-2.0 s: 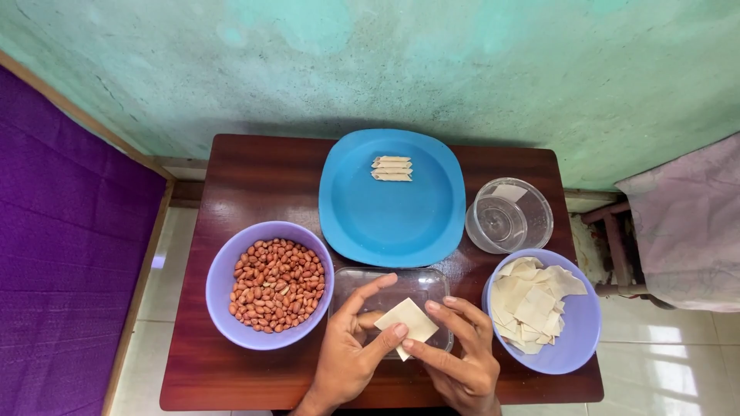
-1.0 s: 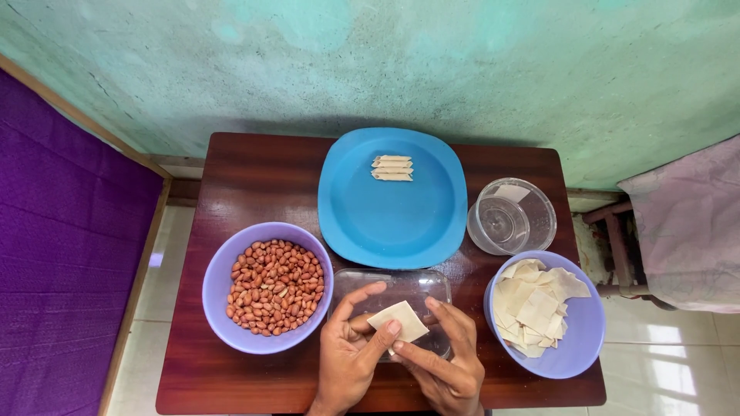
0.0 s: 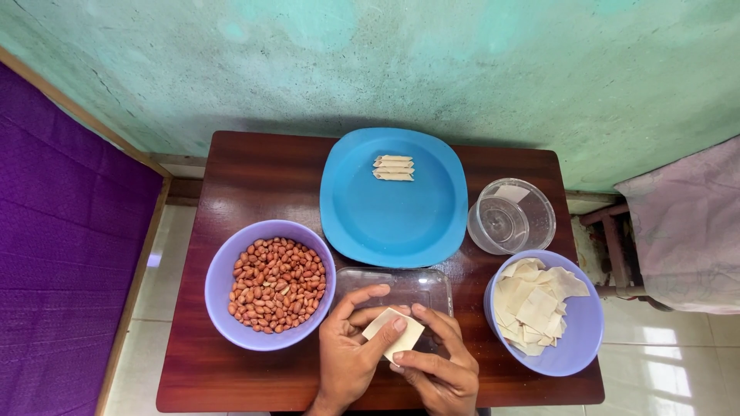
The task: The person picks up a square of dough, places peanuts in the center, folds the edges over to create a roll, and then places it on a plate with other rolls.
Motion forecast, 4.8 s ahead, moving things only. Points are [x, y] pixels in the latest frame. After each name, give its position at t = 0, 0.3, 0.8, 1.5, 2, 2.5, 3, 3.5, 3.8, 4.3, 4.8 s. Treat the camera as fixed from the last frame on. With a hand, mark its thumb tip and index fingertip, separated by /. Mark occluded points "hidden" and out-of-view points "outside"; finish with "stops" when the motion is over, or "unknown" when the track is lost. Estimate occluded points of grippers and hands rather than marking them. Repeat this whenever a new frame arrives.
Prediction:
square dough wrapper: [394, 332] [395, 331] [406, 347] [398, 342] [395, 324] [396, 319] hidden hidden hidden [395, 323] [395, 323]
left hand: [404, 323]/[390, 289] [404, 320]/[391, 290] [409, 344]/[406, 313] [383, 341]/[380, 329] [369, 341]/[366, 339] [289, 300]/[295, 265] [280, 306]/[277, 294] [265, 304]/[260, 298] [265, 311]/[253, 298] [279, 318]/[269, 284] [272, 316]/[253, 303]
right hand: [392, 362]/[397, 356] [398, 363]/[400, 351] [414, 347]/[426, 332] [403, 340]/[399, 329] [396, 326]/[405, 321] [392, 316]/[398, 310] [342, 301]/[339, 296] [310, 289]/[305, 287] [305, 282]/[308, 282] [309, 279]/[308, 274] [299, 281]/[301, 271]

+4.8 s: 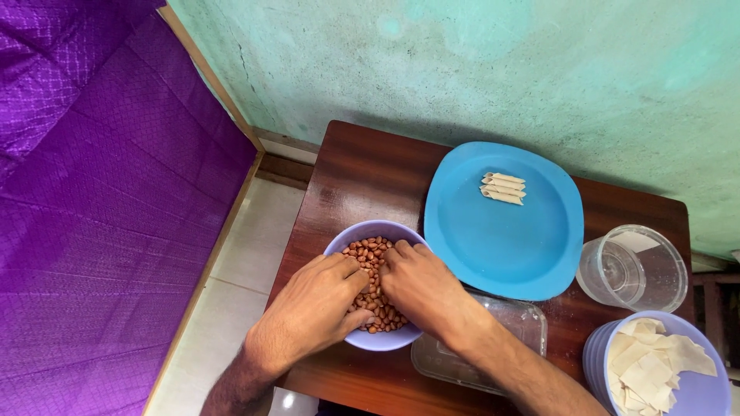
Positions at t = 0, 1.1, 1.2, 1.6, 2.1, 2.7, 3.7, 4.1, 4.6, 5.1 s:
left hand: [368, 313]/[353, 296] [369, 301]/[372, 279] [370, 301]/[374, 279] [381, 305]/[368, 316] [390, 304]/[386, 306] [494, 375]/[491, 359] [485, 369]/[487, 363] [484, 368]/[485, 361] [485, 369]/[485, 361] [494, 364]/[492, 358]
right hand: [391, 282]/[393, 272] [412, 328]/[403, 331] [403, 330]/[400, 324] [397, 337]/[393, 327] [386, 341]/[390, 333] [526, 368]/[523, 353] [498, 376]/[494, 362] [491, 368]/[492, 354] [495, 371]/[492, 360] [498, 372]/[496, 358]

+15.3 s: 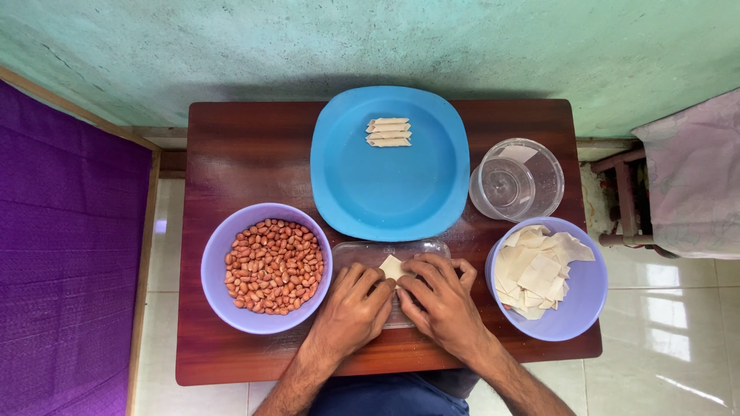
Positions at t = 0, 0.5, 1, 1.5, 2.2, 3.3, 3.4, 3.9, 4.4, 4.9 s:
left hand: [390, 288]/[391, 284] [390, 286]/[392, 280] [390, 284]/[391, 282] [387, 283]/[387, 282] [389, 284]/[387, 280] [389, 280]/[383, 279] [386, 276]/[385, 277] [386, 276]/[388, 262] [389, 275]/[389, 264] [383, 283]/[380, 286]
right hand: [402, 288]/[401, 284] [401, 288]/[401, 282] [401, 286]/[400, 278] [400, 285]/[399, 278] [400, 283]/[399, 276] [398, 279]/[395, 270] [397, 279]/[396, 270] [401, 277]/[397, 267] [401, 274]/[398, 268] [399, 284]/[393, 274]

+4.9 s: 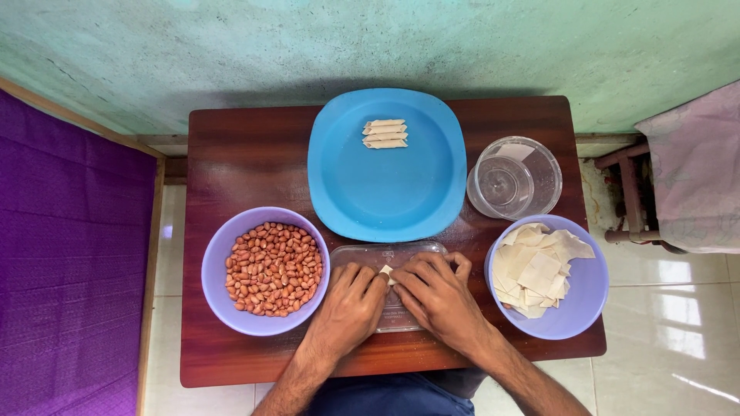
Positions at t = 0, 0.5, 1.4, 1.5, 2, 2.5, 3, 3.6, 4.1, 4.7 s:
square dough wrapper: [387, 274] [387, 276] [386, 275] [386, 275] [386, 275] [381, 277] [393, 284] [397, 298] [403, 301] [396, 304]
left hand: [382, 284]/[379, 287] [385, 285]/[382, 280] [382, 281]/[378, 283] [381, 280]/[379, 278] [381, 279]/[380, 272] [385, 298]/[382, 289] [391, 302]/[391, 285] [396, 305]/[405, 293] [402, 305]/[410, 295] [402, 315]/[403, 298]
right hand: [397, 284]/[391, 275] [397, 286]/[393, 279] [397, 280]/[392, 273] [397, 280]/[391, 272] [393, 281]/[390, 272] [388, 279]/[389, 274] [393, 290]/[400, 282] [403, 309]/[414, 302] [408, 314]/[423, 301] [402, 319]/[415, 309]

